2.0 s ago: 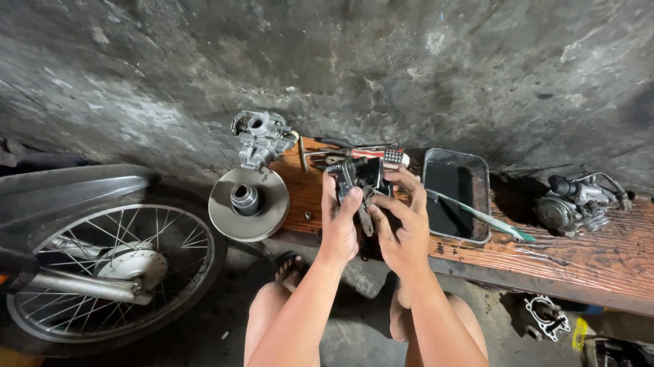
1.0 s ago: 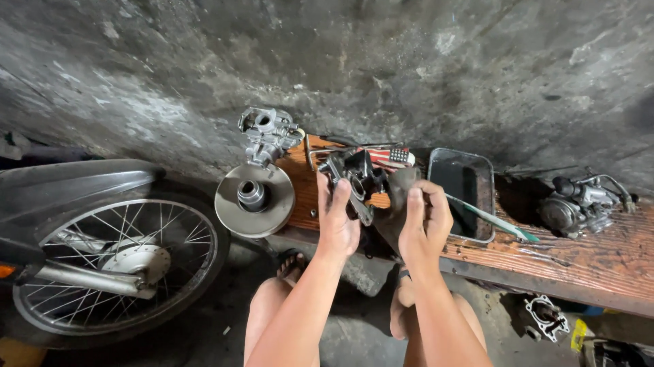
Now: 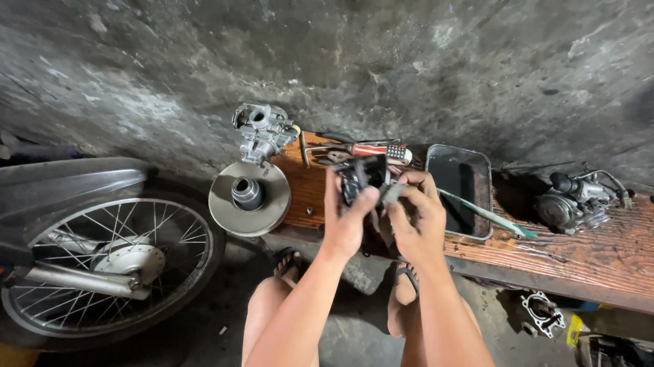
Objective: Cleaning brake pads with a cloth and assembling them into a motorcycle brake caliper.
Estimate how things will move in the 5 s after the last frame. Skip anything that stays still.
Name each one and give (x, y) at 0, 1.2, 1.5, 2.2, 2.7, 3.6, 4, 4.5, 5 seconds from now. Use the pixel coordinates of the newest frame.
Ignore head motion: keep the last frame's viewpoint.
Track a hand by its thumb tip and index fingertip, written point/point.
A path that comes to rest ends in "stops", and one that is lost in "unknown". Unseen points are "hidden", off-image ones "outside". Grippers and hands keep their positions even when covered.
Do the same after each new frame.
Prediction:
black brake caliper: (362, 176) (362, 171) (365, 175) (373, 191) (384, 204) (369, 187) (375, 187) (370, 183) (372, 190)
grey cleaning cloth: (388, 207) (393, 210) (398, 219) (399, 217) (407, 220) (412, 210) (409, 213) (401, 207) (394, 222)
grey metal caliper mounting bracket: (371, 212) (359, 200) (349, 196) hidden hidden (345, 197) (347, 197) (347, 196) (341, 197)
left hand: (380, 189)/(361, 159) (369, 187)/(350, 155) (349, 188)/(337, 160) (392, 211)/(376, 173) (404, 228)/(391, 184) (346, 186)/(347, 156) (349, 187)/(348, 155) (353, 188)/(349, 156) (337, 180)/(348, 149)
right hand: (391, 197)/(391, 205) (404, 181)/(404, 189) (414, 194)/(414, 197) (403, 185)/(403, 181) (403, 177)/(409, 180) (403, 190)/(407, 193) (418, 178)/(418, 177) (382, 197)/(388, 190) (415, 184)/(405, 177)

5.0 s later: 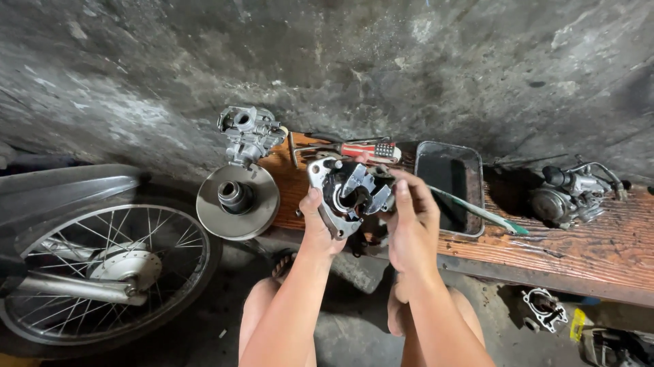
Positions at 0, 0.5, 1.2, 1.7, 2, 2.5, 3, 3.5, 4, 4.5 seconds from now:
black brake caliper: (359, 191) (360, 189) (363, 184) (363, 185) (362, 184) (371, 182) (371, 180) (379, 191) stops
grey cleaning cloth: (380, 222) (377, 229) (385, 221) (386, 223) (388, 218) (399, 211) (395, 217) (398, 215) (410, 195) (408, 188)
grey metal caliper mounting bracket: (327, 199) (328, 196) (330, 175) (342, 194) (341, 196) (353, 205) (358, 208) (371, 217) (379, 223) (389, 227)
left hand: (322, 181)/(334, 149) (327, 180)/(344, 148) (374, 198)/(357, 168) (385, 210)/(358, 157) (382, 207)/(352, 161) (381, 206)/(363, 165) (380, 204)/(372, 168) (386, 206)/(384, 176) (388, 209)/(389, 190) (384, 211)/(398, 203)
right hand: (401, 184)/(391, 176) (385, 196)/(385, 171) (376, 207)/(396, 174) (386, 194)/(397, 191) (399, 200)/(389, 193) (396, 196)/(396, 193) (388, 195)/(392, 193) (395, 185)/(394, 185) (399, 173)/(403, 170) (402, 186)/(395, 180)

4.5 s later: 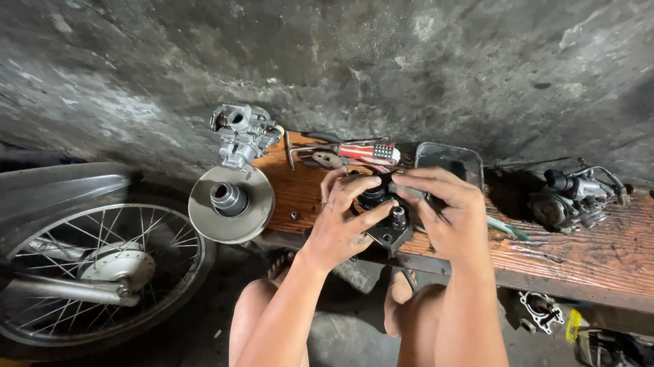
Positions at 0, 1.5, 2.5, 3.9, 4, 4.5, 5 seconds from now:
black brake caliper: (380, 201) (360, 178) (349, 171) (292, 161) (298, 159) (322, 167) (341, 180)
grey cleaning cloth: (409, 194) (397, 212) hidden hidden hidden hidden (381, 200)
grey metal caliper mounting bracket: (388, 233) (353, 215) (364, 214) (337, 170) (339, 170) hidden hidden
left hand: (384, 217)/(398, 210) (379, 198)/(343, 163) (368, 187)/(328, 163) (290, 173)/(269, 146) (300, 175)/(275, 147) (335, 192)/(303, 161) (365, 210)/(323, 180)
right hand: (403, 191)/(395, 186) (396, 181)/(391, 179) (353, 208)/(350, 201) (353, 197)/(347, 187) (351, 198)/(342, 187) (347, 204)/(347, 185) (377, 187)/(391, 171)

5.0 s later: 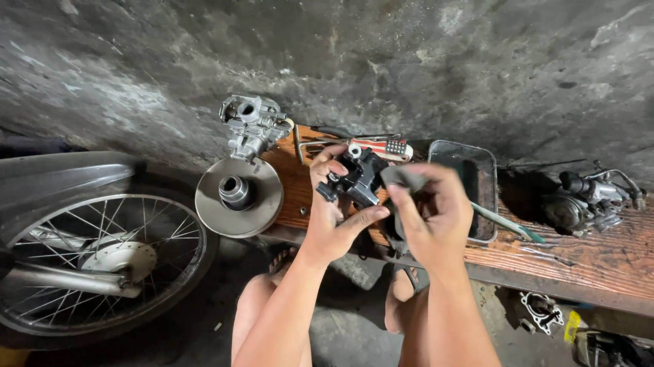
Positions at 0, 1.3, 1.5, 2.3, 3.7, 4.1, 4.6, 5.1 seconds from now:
black brake caliper: (357, 177) (379, 191) (375, 190) (382, 192) (371, 194) (375, 202) (369, 196) (367, 199)
grey cleaning cloth: (398, 199) (399, 216) (396, 223) (420, 205) (409, 209) (410, 211) (404, 214) (400, 215)
left hand: (381, 208)/(339, 177) (392, 216)/(375, 163) (389, 217)/(369, 161) (401, 217)/(368, 164) (398, 215)/(339, 148) (397, 231)/(358, 158) (383, 219)/(352, 156) (379, 226)/(344, 157)
right hand: (394, 185)/(409, 169) (392, 193)/(388, 188) (388, 201)/(382, 199) (421, 195)/(422, 190) (419, 186)/(418, 183) (406, 181)/(404, 176) (408, 180)/(403, 176) (419, 177)/(411, 174)

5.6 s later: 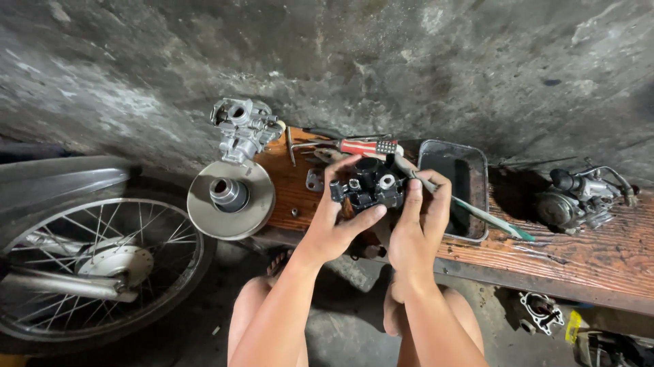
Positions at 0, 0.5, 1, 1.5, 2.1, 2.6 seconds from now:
black brake caliper: (369, 187) (359, 180) (356, 184) (364, 192) (379, 207) (375, 204)
grey cleaning cloth: (401, 199) (398, 200) (406, 202) (387, 226) (407, 201) (401, 200)
left hand: (373, 210)/(352, 155) (369, 200)/(343, 147) (376, 210)/(348, 154) (380, 207)/(369, 163) (392, 222)/(387, 177) (391, 224)/(363, 161)
right hand: (421, 184)/(416, 181) (390, 191)/(393, 188) (429, 186)/(440, 179) (388, 198)/(394, 189) (420, 182)/(433, 188) (395, 199)/(400, 178)

